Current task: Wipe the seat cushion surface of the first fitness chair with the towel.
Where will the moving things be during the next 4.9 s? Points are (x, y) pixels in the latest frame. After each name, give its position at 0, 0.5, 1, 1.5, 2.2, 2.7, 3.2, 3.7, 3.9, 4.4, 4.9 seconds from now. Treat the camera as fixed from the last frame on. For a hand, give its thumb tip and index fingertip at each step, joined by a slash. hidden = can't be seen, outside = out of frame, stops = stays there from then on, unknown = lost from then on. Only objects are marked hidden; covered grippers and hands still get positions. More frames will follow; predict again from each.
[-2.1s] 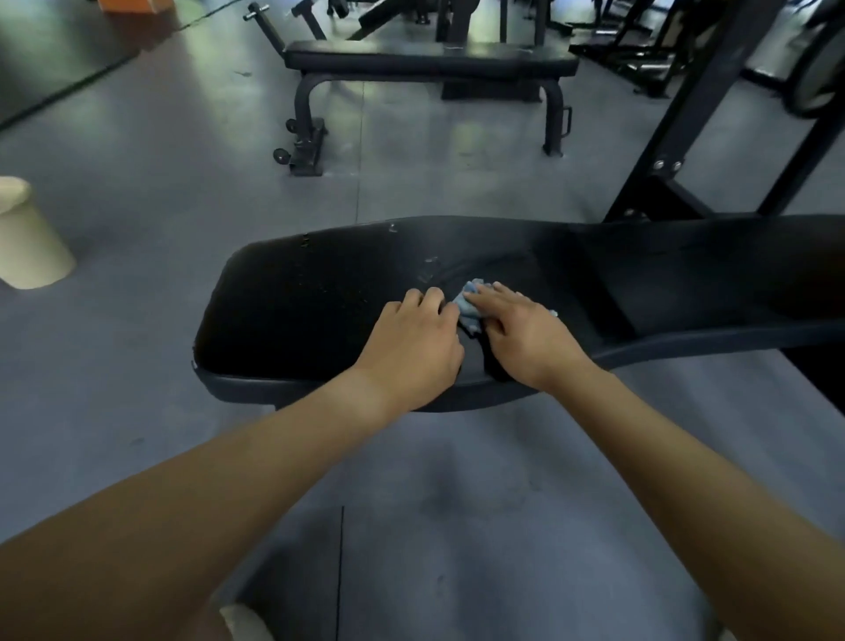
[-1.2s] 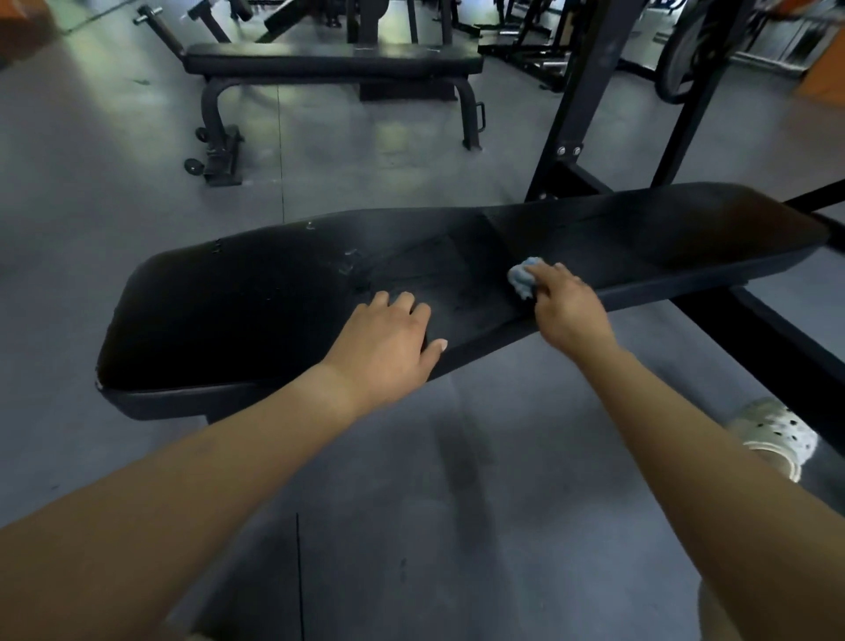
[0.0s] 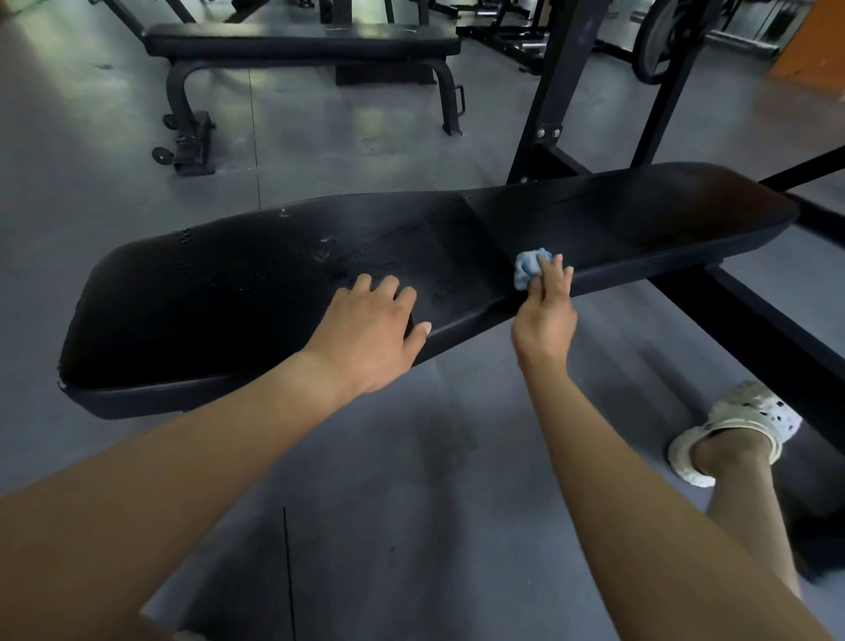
small light blue towel: (531, 268) (480, 288) (446, 305) (420, 294) (361, 298) (354, 255) (365, 236) (353, 232) (307, 250) (350, 244) (393, 252)
left hand: (424, 321)/(397, 306) (427, 323)/(402, 305) (425, 330)/(399, 307) (390, 325)/(368, 300) (349, 319)/(327, 297) (333, 315)/(310, 292) (323, 315)/(309, 295) (323, 313)/(309, 293) (321, 307)/(306, 294) (326, 299)/(309, 292) (328, 304)/(316, 298)
right hand: (540, 278)/(538, 254) (508, 318)/(492, 269) (465, 336)/(459, 294) (441, 313)/(432, 283) (387, 316)/(370, 291) (371, 267)/(364, 255) (381, 243)/(372, 237) (370, 240)/(356, 225) (329, 268)/(306, 253) (370, 255)/(355, 230) (409, 265)/(400, 255)

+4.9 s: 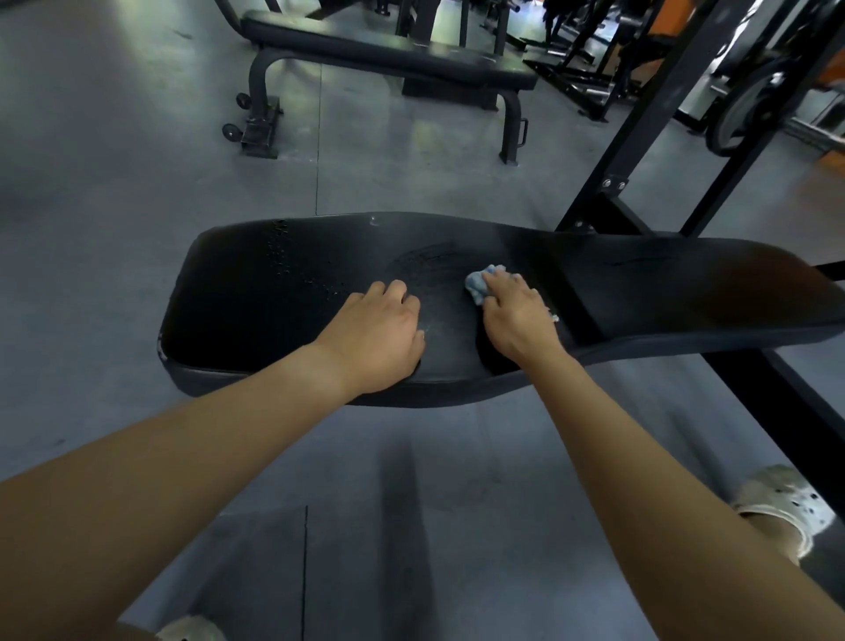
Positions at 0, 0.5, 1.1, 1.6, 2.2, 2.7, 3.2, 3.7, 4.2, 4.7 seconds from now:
small light blue towel: (481, 283) (526, 317) (555, 338) (527, 351) (511, 367) (469, 372) (406, 333) (424, 300) (402, 262) (378, 292)
left hand: (422, 325)/(406, 316) (445, 365)/(436, 342) (456, 378)/(450, 349) (456, 382)/(447, 351) (452, 385)/(450, 352) (442, 383)/(446, 349) (353, 356)/(335, 320) (353, 360)/(343, 321) (338, 326)/(342, 323) (312, 332)/(330, 329)
right hand: (496, 300)/(484, 286) (549, 330)/(534, 301) (576, 357)/(561, 323) (549, 382)/(540, 342) (526, 391)/(515, 359) (480, 398)/(469, 366) (429, 344)/(418, 333) (443, 316)/(428, 297) (424, 274)/(408, 260) (401, 301)/(382, 285)

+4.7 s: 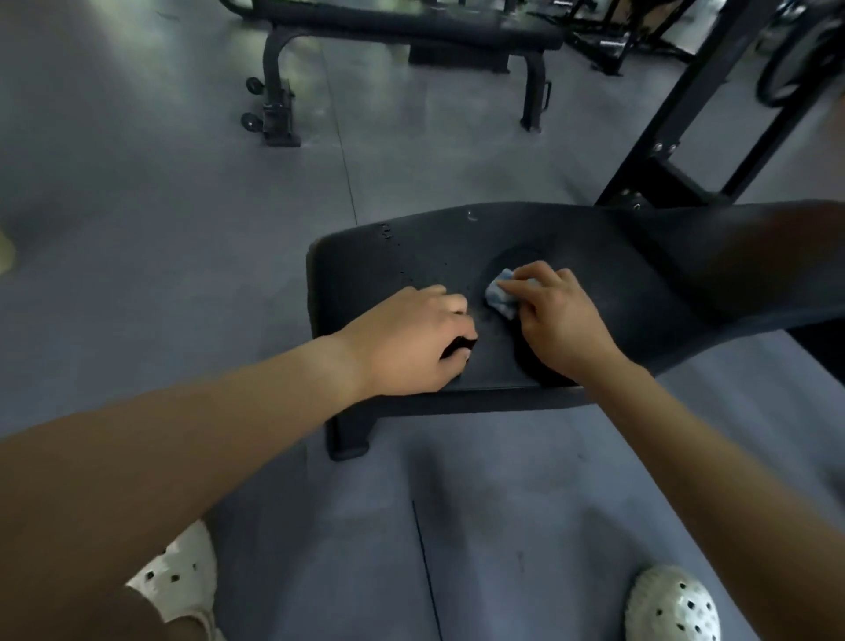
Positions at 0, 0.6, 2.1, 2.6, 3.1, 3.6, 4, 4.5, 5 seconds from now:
small light blue towel: (502, 293) (477, 303) (527, 293) (435, 302) (409, 299) (482, 316) (557, 345) (487, 367) (542, 380)
left hand: (472, 345)/(477, 338) (431, 349)/(443, 347) (430, 346)/(452, 334) (370, 332)/(387, 308) (377, 329)/(386, 305) (415, 358)/(427, 336) (444, 381)/(455, 359) (451, 386)/(458, 360) (446, 392)/(456, 362)
right hand: (531, 302)/(504, 285) (501, 320)/(485, 300) (543, 300)/(540, 275) (458, 320)/(444, 293) (418, 323)/(410, 299) (493, 343)/(484, 312) (577, 370)/(573, 337) (497, 401)/(486, 364) (537, 416)/(536, 386)

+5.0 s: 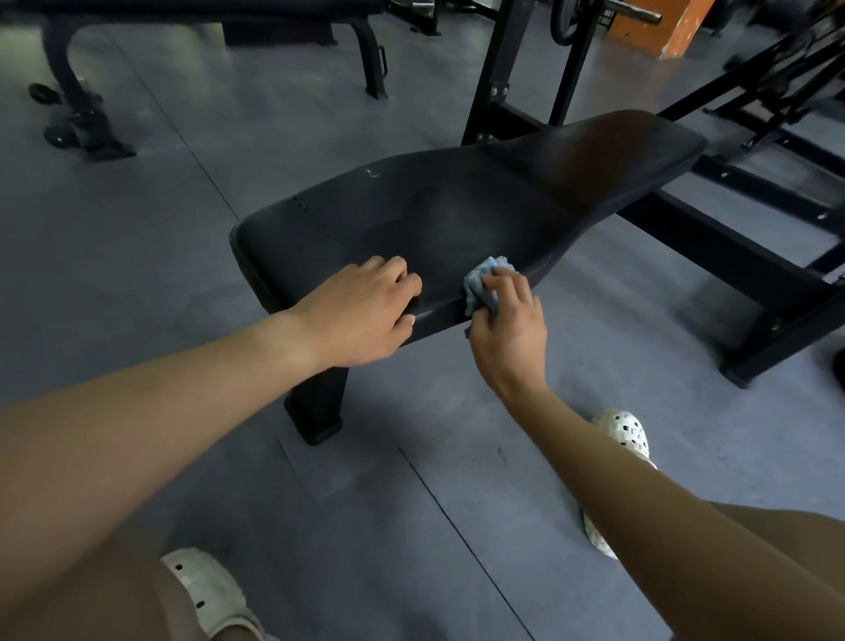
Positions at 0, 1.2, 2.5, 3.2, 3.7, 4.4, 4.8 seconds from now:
small light blue towel: (485, 283) (428, 254) (373, 257) (377, 276) (372, 297) (400, 307) (444, 303)
left hand: (419, 313)/(416, 289) (328, 292)/(320, 274) (290, 288)/(295, 268) (289, 298)/(299, 272) (328, 302)/(336, 279) (357, 309)/(358, 288) (349, 314)/(353, 294)
right hand: (490, 312)/(482, 290) (453, 257)/(434, 253) (394, 266)/(374, 246) (391, 293)/(390, 278) (390, 311)/(381, 281) (415, 329)/(409, 290) (464, 317)/(459, 283)

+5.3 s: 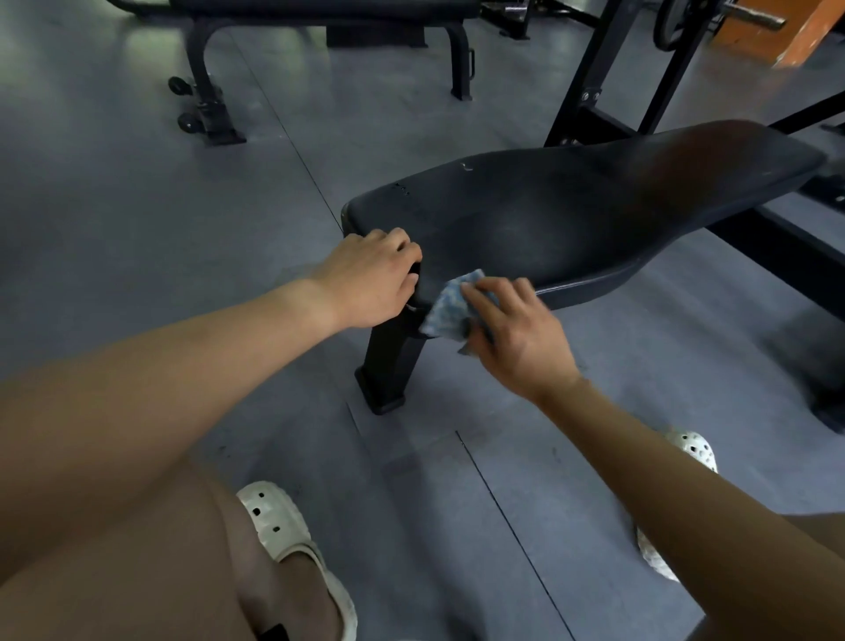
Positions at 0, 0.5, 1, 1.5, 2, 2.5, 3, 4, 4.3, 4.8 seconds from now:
small light blue towel: (453, 308) (444, 300) (480, 210) (490, 204) (405, 234) (400, 211) (484, 180) (493, 183) (459, 166) (489, 154)
left hand: (415, 272)/(415, 254) (413, 274)/(408, 261) (406, 210)/(402, 210) (394, 202)/(399, 204) (380, 196)/(397, 200) (383, 186)/(397, 202) (444, 158)/(459, 166) (452, 147)/(474, 158) (457, 152)/(477, 156) (461, 152)/(487, 157)
right hand: (476, 320)/(473, 284) (463, 312)/(455, 284) (497, 215)/(492, 209) (507, 207)/(505, 205) (408, 239)/(425, 213) (404, 214)/(410, 212) (491, 183)/(494, 187) (492, 187)/(503, 186) (455, 168)/(468, 166) (479, 154)/(489, 165)

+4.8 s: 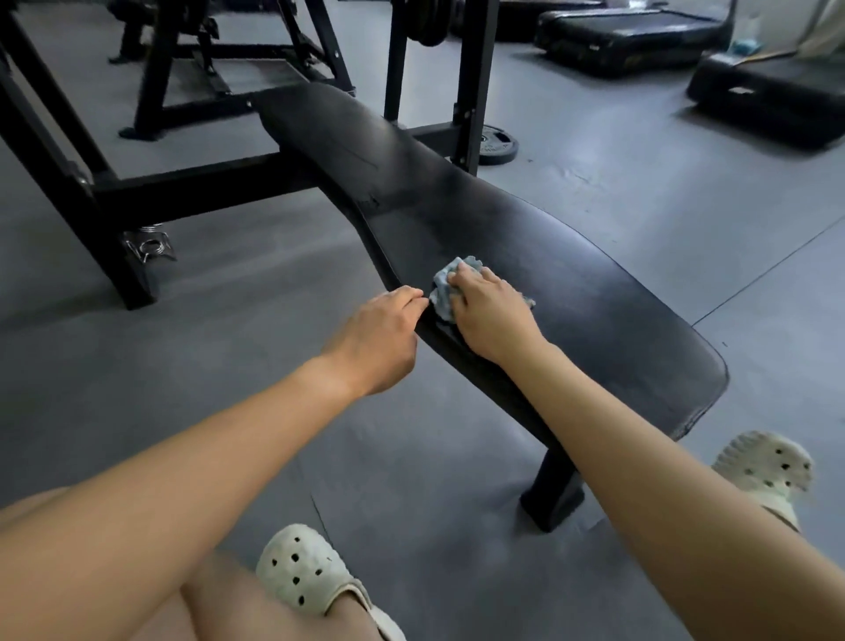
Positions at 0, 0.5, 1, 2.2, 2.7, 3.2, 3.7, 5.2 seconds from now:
small light blue towel: (450, 287) (561, 336) (621, 378) (682, 382) (647, 419) (659, 395) (643, 403) (563, 423)
left hand: (403, 327)/(422, 296) (452, 365)/(469, 329) (515, 395)/(528, 371) (592, 429)/(560, 400) (594, 429)/(564, 397) (596, 428)/(566, 391) (594, 431)/(562, 398) (442, 348)/(454, 325)
right hand: (460, 296)/(458, 294) (585, 342)/(576, 333) (641, 384)/(623, 360) (700, 398)/(719, 373) (656, 437)/(686, 406) (670, 416)/(680, 384) (670, 421)/(673, 380) (571, 466)/(591, 420)

